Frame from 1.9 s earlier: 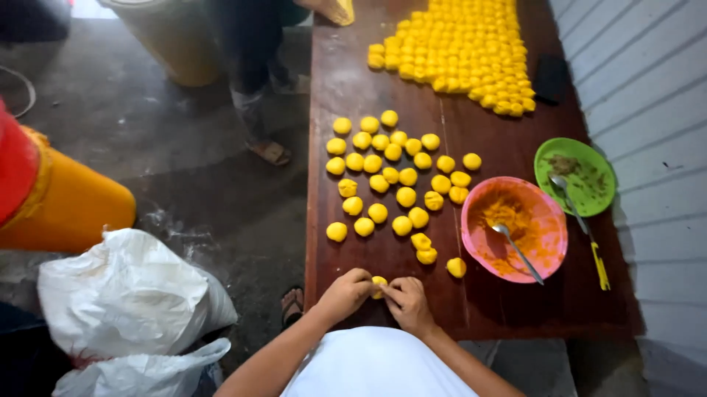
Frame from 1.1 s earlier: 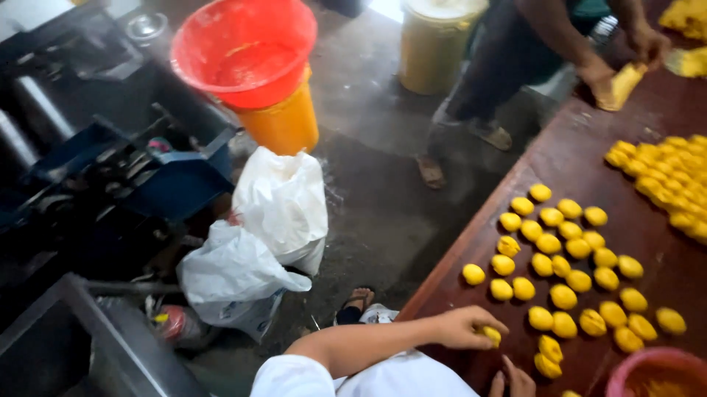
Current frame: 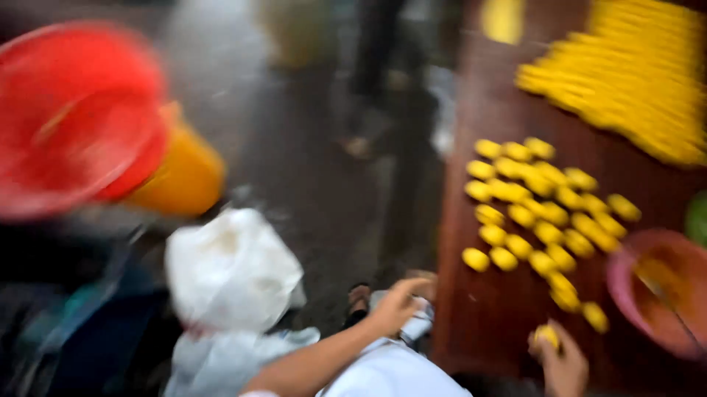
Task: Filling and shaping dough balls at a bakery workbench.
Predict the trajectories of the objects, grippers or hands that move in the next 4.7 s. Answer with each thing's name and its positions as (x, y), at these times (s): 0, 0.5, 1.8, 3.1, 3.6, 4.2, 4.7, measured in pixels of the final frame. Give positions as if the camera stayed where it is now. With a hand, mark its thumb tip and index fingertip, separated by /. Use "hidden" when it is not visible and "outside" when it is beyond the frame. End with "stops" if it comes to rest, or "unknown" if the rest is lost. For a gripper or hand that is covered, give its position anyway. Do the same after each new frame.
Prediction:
yellow dough ball: (547, 337) (562, 327) (586, 309) stops
large bunch of yellow dough pieces: (555, 73) (555, 73) (555, 73) (551, 114) (562, 99) stops
left hand: (422, 306)/(428, 283) (398, 301)/(404, 280) (338, 157)/(343, 146) (588, 72)/(566, 73) (592, 65)/(580, 70) (602, 78)/(589, 87) (598, 77)/(590, 86)
right hand: (548, 343)/(554, 324) (525, 337)/(564, 330) (453, 199)/(464, 190) (579, 140)/(565, 153) (597, 120)/(586, 132) (597, 102)/(589, 111) (601, 104)/(582, 120)

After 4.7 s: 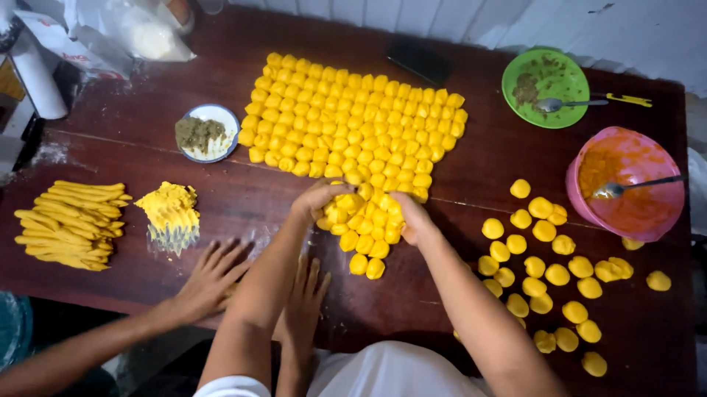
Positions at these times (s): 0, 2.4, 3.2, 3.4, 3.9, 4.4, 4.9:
large bunch of yellow dough pieces: (365, 214) outside outside outside outside hidden hidden
left hand: (353, 189)/(348, 181) outside outside outside outside outside outside

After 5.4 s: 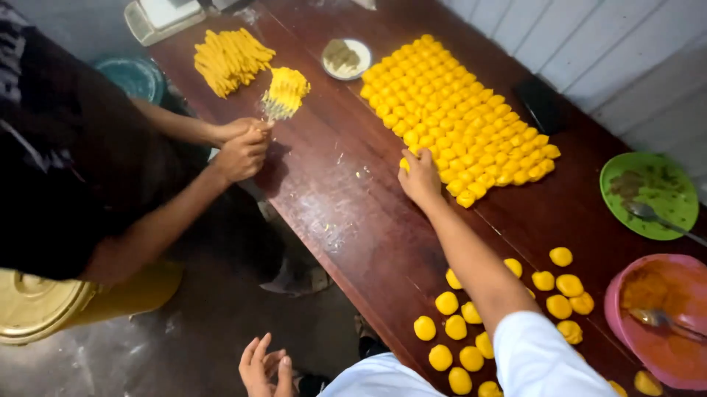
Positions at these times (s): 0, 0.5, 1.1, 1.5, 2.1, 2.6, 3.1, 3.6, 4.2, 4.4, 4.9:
few yellow dough pieces: (407, 163) (383, 219) (328, 294) (329, 292) outside outside outside hidden hidden hidden hidden
handful of yellow dough pieces: (467, 190) (467, 190) (467, 171) (459, 166) (285, 326) outside outside hidden hidden hidden hidden
left hand: (287, 360)/(269, 340) (325, 262)/(343, 247) (317, 280)/(320, 266) (318, 280)/(320, 264) outside outside outside outside outside outside (612, 349)/(671, 336)
right hand: (403, 171)/(405, 152) (386, 234)/(385, 231) (458, 190)/(466, 164) (456, 179)/(465, 167) (201, 309)/(180, 329) outside outside outside/(322, 396) outside outside outside

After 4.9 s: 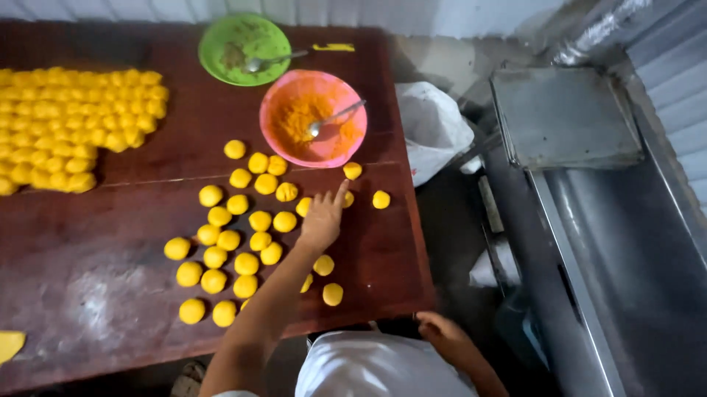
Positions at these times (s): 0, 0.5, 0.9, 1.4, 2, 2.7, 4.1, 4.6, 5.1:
yellow dough ball: (330, 202) (374, 232) (401, 267) (398, 265) hidden hidden (401, 248) (380, 278) (391, 280)
metal spoon: (336, 116) (336, 116) (336, 116) (336, 116) (336, 116) (336, 137) (422, 221) (356, 141) (329, 159)
left hand: (334, 217)/(341, 182) (380, 234)/(371, 222) (418, 264)/(387, 251) (399, 262)/(382, 257) (387, 244)/(359, 248) (376, 263)/(356, 262) (387, 257)/(385, 243) (369, 294)/(361, 280) (379, 296)/(371, 282)
right hand: (422, 327)/(419, 320) (469, 291)/(460, 281) (491, 227)/(480, 222) (468, 238)/(454, 234) (450, 197)/(433, 198) (352, 128)/(354, 124) (434, 199)/(425, 222) (386, 137)/(364, 139) (355, 148)/(336, 154)

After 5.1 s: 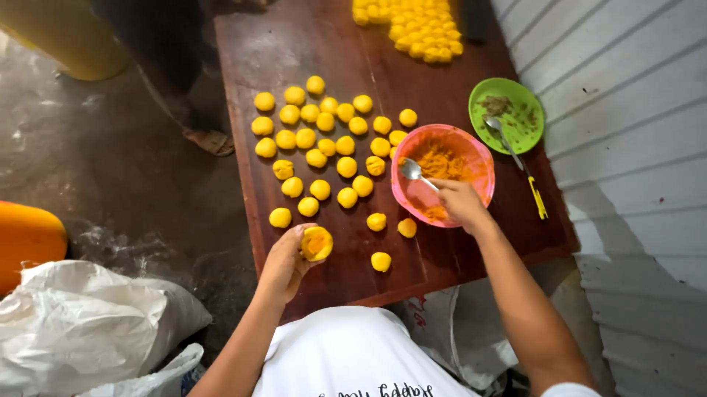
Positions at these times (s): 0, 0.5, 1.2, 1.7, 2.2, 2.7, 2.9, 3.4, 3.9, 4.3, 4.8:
yellow dough ball: (316, 243) (342, 240) (352, 244) (340, 263) (325, 260) (324, 263) (319, 259) (411, 249) (431, 249) stops
yellow dough ball: (377, 222) (377, 222) (377, 222) (377, 222) (377, 222) (377, 222) (377, 222) (377, 222) (361, 232) (349, 235) (333, 238)
metal spoon: (424, 180) (378, 239) (433, 185) (433, 185) (433, 185) (433, 185) (433, 185) (433, 185) (422, 186) (445, 177) (461, 183)
left hand: (299, 227)/(312, 224) (327, 214)/(347, 218) (352, 239)/(354, 217) (352, 274)/(346, 246) (332, 276)/(322, 240) (326, 268)/(322, 254) (317, 262)/(315, 254) (324, 251)/(333, 232) (357, 246)/(362, 225) (347, 235)/(338, 203) (348, 226)/(342, 193)
right hand: (441, 196)/(430, 182) (409, 249)/(385, 242) (363, 266)/(365, 226) (356, 264)/(353, 248) (338, 270)/(335, 249) (332, 267)/(330, 249) (328, 264)/(327, 253) (410, 253)/(415, 243) (443, 207)/(449, 204) (452, 187)/(458, 187) (472, 206)/(470, 188)

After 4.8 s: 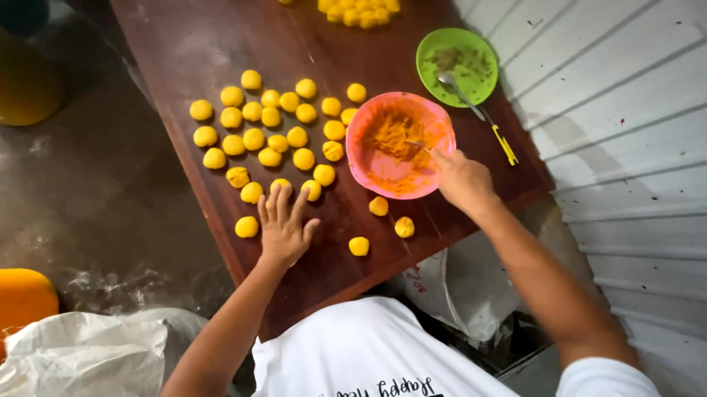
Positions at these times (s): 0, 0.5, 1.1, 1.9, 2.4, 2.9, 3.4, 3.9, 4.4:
yellow dough ball: (298, 241) (281, 250) (284, 250) (314, 245) (310, 244) (331, 244) (315, 256) (310, 254) (307, 253)
metal spoon: (425, 149) (422, 147) (418, 172) (339, 250) (412, 177) (425, 177) stops
left hand: (321, 220)/(307, 187) (277, 245)/(270, 224) (288, 253)/(273, 233) (300, 234)/(311, 228) (306, 237)/(311, 226) (330, 271)/(316, 220) (309, 260)/(312, 254) (307, 259)/(309, 253) (308, 259)/(302, 253)
right hand: (443, 169)/(437, 151) (437, 166)/(430, 151) (437, 173)/(427, 172) (374, 249)/(347, 249) (427, 195)/(414, 182) (338, 261)/(340, 220) (326, 265)/(316, 241) (321, 260)/(315, 253) (381, 222)/(383, 206)

